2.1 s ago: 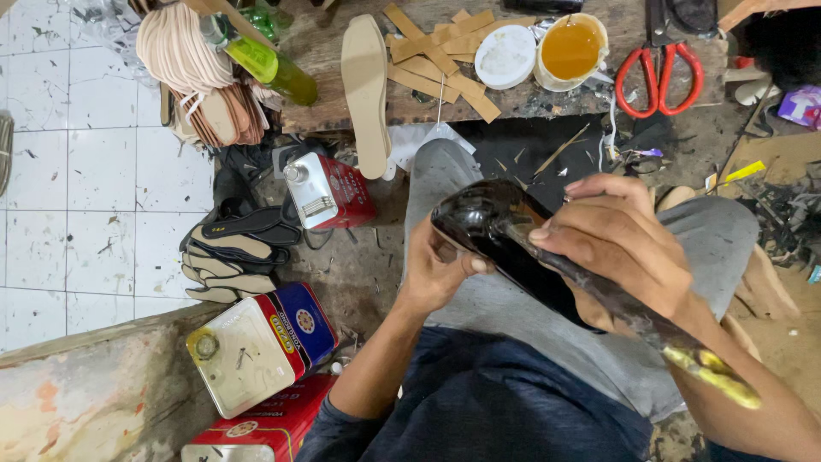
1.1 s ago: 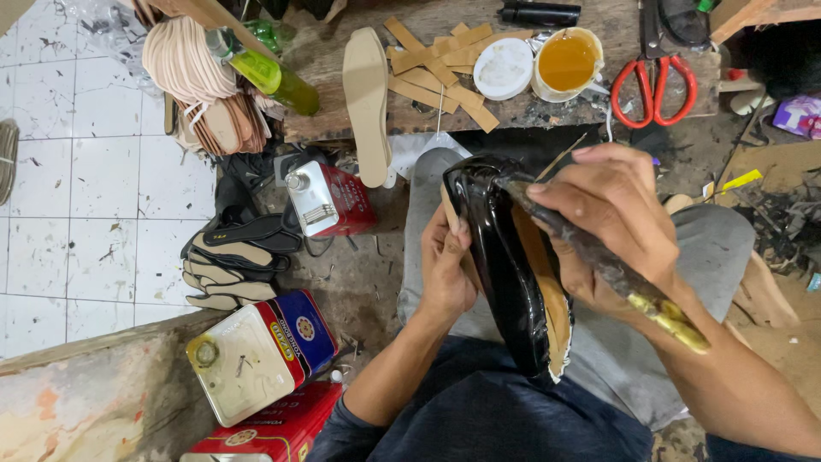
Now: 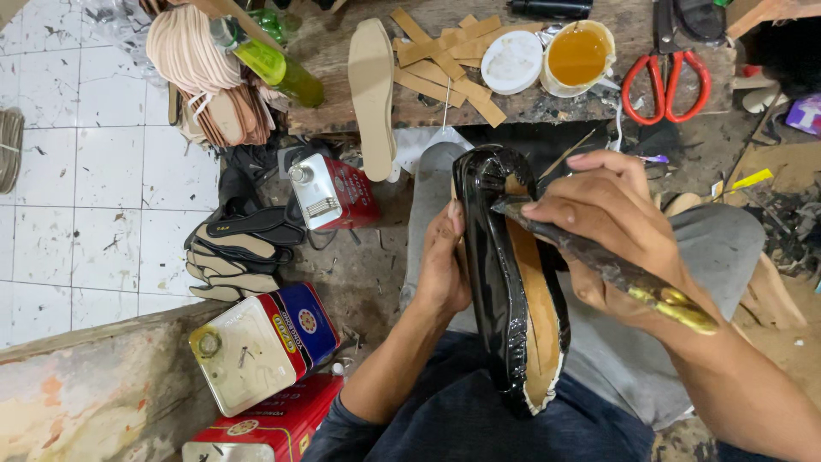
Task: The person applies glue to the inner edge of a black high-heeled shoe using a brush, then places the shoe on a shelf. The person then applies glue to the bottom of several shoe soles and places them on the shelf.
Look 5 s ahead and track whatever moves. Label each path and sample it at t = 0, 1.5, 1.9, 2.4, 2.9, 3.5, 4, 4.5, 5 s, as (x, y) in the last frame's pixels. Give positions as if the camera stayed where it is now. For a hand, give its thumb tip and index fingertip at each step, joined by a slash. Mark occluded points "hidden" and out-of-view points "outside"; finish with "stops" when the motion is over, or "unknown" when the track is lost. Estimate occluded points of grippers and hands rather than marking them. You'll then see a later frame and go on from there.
long-handled glue brush: (603, 263) (586, 312) (634, 208) (655, 187) (667, 197) (561, 207) (553, 166) (506, 188) (588, 152)
glossy black shoe on a last: (511, 276) (489, 252) (502, 257) (488, 250) (479, 251) (460, 209) (441, 213) stops
left hand: (453, 209)/(483, 200) (427, 186)/(460, 179) (444, 203)/(472, 181) (446, 231)/(458, 182) (440, 237)/(445, 183) (390, 188)/(417, 169) (423, 268)/(396, 215) (434, 274)/(406, 223) (431, 265)/(402, 223)
right hand: (560, 240)/(537, 209) (560, 283)/(527, 259) (538, 221)/(543, 195) (549, 206)/(556, 181) (564, 203)/(573, 178) (533, 235)/(520, 229) (526, 178)/(528, 164) (496, 192)/(500, 180) (539, 174)/(540, 161)

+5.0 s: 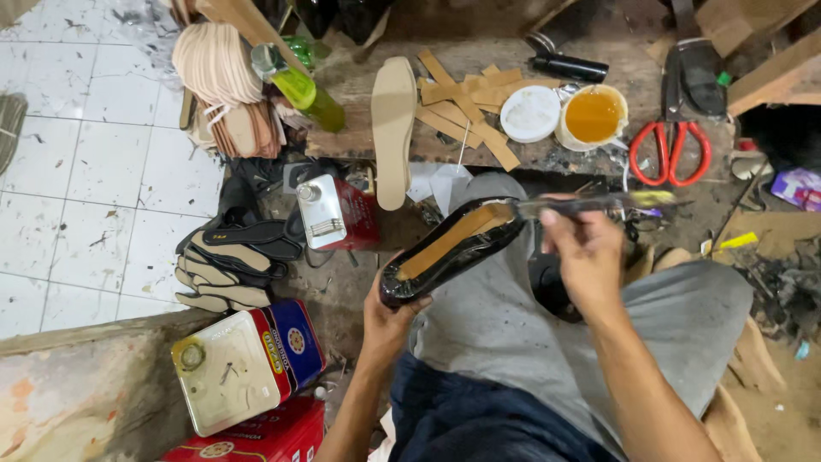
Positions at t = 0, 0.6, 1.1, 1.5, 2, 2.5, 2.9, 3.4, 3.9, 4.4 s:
long-handled glue brush: (593, 204) (634, 317) (647, 313) (649, 264) (559, 247) (572, 237) (567, 236) (574, 256) (588, 272) (510, 282)
glossy black shoe on a last: (452, 250) (422, 18) (416, 14) stops
glossy black shoe on a last: hidden hidden hidden outside outside outside (804, 207) (563, 249) (424, 273) (441, 273)
left hand: (432, 298)/(406, 253) (440, 34)/(398, 11) (437, 17)/(385, 3) (458, 187)/(449, 166) (752, 195)/(778, 180) outside (693, 170)/(704, 189) (432, 187)/(451, 199) (389, 224)/(413, 232) (369, 230)/(393, 229)
right hand: (545, 219)/(546, 207) (604, 305)/(609, 292) (621, 296)/(626, 281) (617, 256)/(620, 243) (542, 246)/(546, 249) (560, 235)/(560, 238) (556, 237)/(554, 240) (560, 253)/(566, 241) (565, 265)/(581, 240) (488, 301)/(544, 247)

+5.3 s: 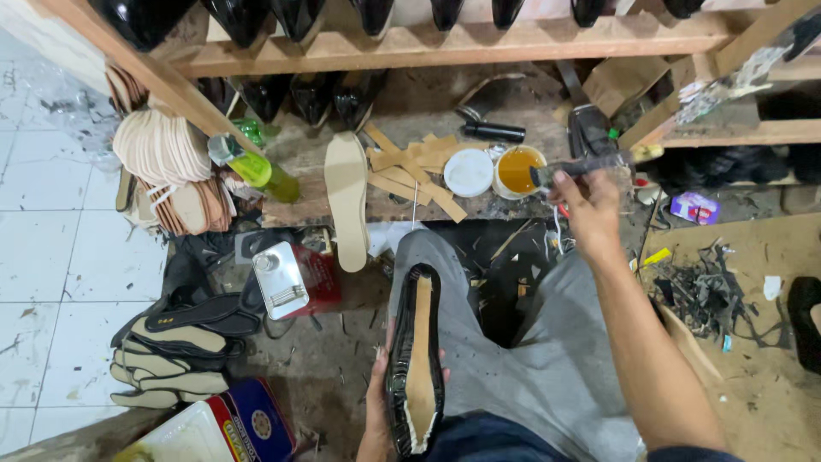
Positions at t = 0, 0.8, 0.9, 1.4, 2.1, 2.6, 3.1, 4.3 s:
long-handled glue brush: (580, 167) (549, 160) (551, 163) (599, 257) (600, 282) (573, 341) (559, 390) (560, 149)
glossy black shoe on a last: (416, 359) (413, 344) (419, 329) (471, 287) (478, 286) (474, 278) (472, 272) (428, 297)
left hand: (375, 351)/(395, 322) (378, 336)/(397, 303) (382, 323)/(402, 287) (420, 304)/(438, 243) (428, 314)/(437, 242) (419, 302)/(432, 236) (423, 304)/(432, 241) (381, 319)/(396, 260)
right hand: (559, 178)/(563, 177) (540, 185)/(555, 181) (537, 187)/(554, 183) (523, 244)/(536, 227) (525, 253)/(529, 233) (505, 298)/(509, 281) (504, 365)/(491, 307) (541, 165)/(565, 172)

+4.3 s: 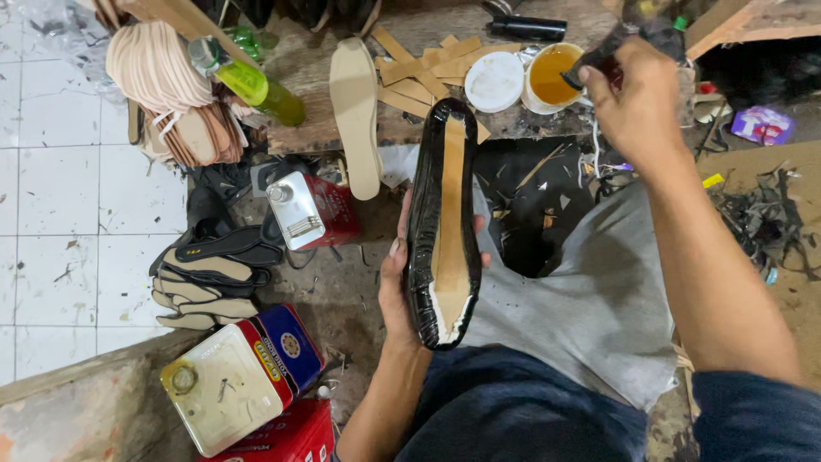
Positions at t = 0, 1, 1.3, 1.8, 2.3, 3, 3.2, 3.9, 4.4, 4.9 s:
long-handled glue brush: (609, 49) (601, 240) (626, 204) (636, 236) (609, 297) (604, 309) (591, 320) (583, 352) (573, 348) (607, 182)
glossy black shoe on a last: (444, 225) (483, 177) (491, 181) (489, 183) (491, 189) (488, 192) (490, 191) (487, 194) (486, 194) (499, 198)
left hand: (394, 248)/(411, 187) (439, 220)/(447, 148) (447, 227)/(451, 150) (444, 220)/(449, 146) (444, 205)/(461, 143) (446, 191)/(466, 142) (445, 189)/(470, 145) (451, 180)/(475, 145) (451, 181)/(476, 148) (457, 192)/(472, 153)
right hand: (584, 71)/(612, 80) (514, 213)/(523, 189) (535, 211)/(543, 185) (519, 239)/(528, 212) (539, 265)/(521, 243) (529, 301)/(513, 258) (530, 315)/(509, 263) (524, 301)/(505, 282) (517, 307)/(502, 289) (529, 245)/(524, 221)

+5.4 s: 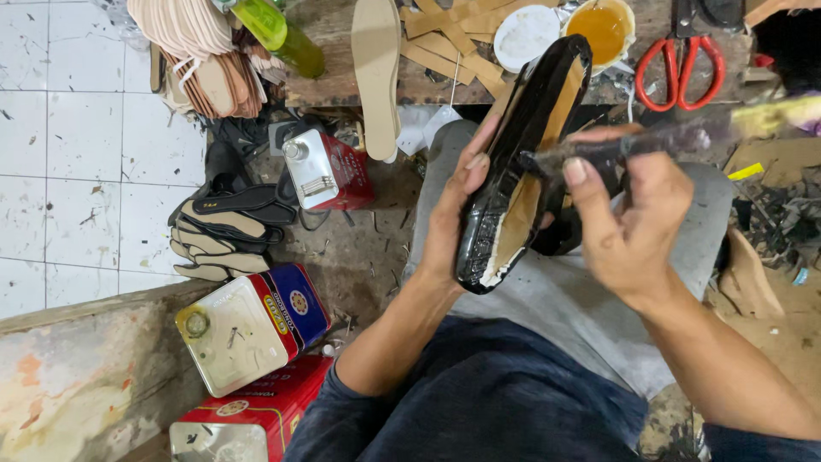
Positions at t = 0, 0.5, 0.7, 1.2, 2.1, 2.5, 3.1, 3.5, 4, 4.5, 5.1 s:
long-handled glue brush: (670, 137) (681, 35) (683, 14) (655, 16) (677, 182) (666, 238) (675, 213) (677, 196) (673, 224) (673, 266) (673, 276)
glossy black shoe on a last: (523, 164) (597, 220) (575, 203) (447, 204) (508, 171) (527, 166) (522, 167) (522, 169) (523, 170) stops
left hand: (474, 164)/(498, 118) (437, 287)/(524, 163) (528, 280)/(487, 158) (469, 256)/(404, 159) (544, 224)/(476, 151) (556, 226)/(493, 147) (554, 220)/(500, 140) (555, 218)/(501, 137) (552, 219)/(503, 143) (555, 221)/(505, 145) (558, 226)/(506, 146)
right hand: (556, 169)/(559, 153) (726, 60)/(683, 73) (705, 77)/(667, 86) (605, 49)/(624, 46) (577, 181)/(592, 156) (552, 214)/(571, 189) (558, 205)/(575, 175) (573, 184)/(590, 159) (566, 210)/(579, 184) (562, 220)/(576, 197) (556, 212)/(571, 202)

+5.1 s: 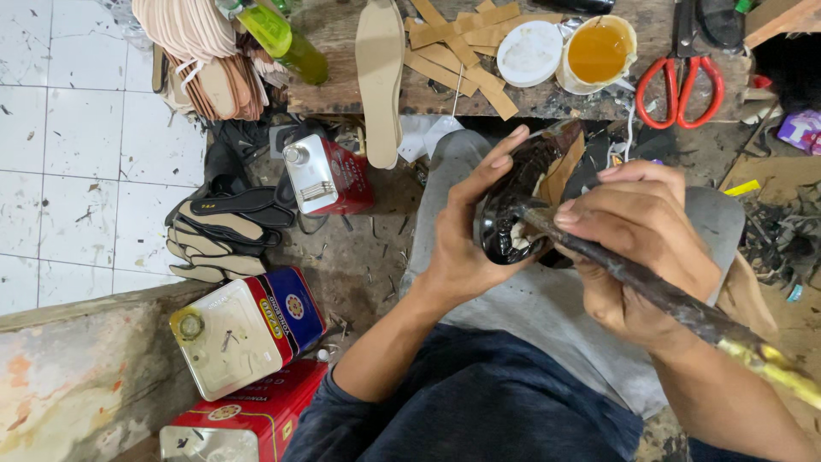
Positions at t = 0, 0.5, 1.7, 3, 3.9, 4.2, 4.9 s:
long-handled glue brush: (670, 300) (665, 325) (641, 327) (585, 336) (663, 151) (663, 155) (660, 191)
glossy black shoe on a last: (526, 193) (528, 197) (523, 208) (516, 210) (522, 225) (522, 223) (524, 206)
left hand: (557, 242)/(507, 163) (557, 255)/(509, 166) (549, 262)/(503, 170) (545, 272)/(509, 167) (550, 279)/(521, 179) (549, 280)/(520, 187) (545, 261)/(506, 191)
right hand: (555, 231)/(570, 222) (563, 240)/(564, 235) (546, 264)/(544, 235) (537, 268)/(528, 252) (569, 214)/(569, 189) (568, 231)/(569, 203) (568, 248)/(574, 222)

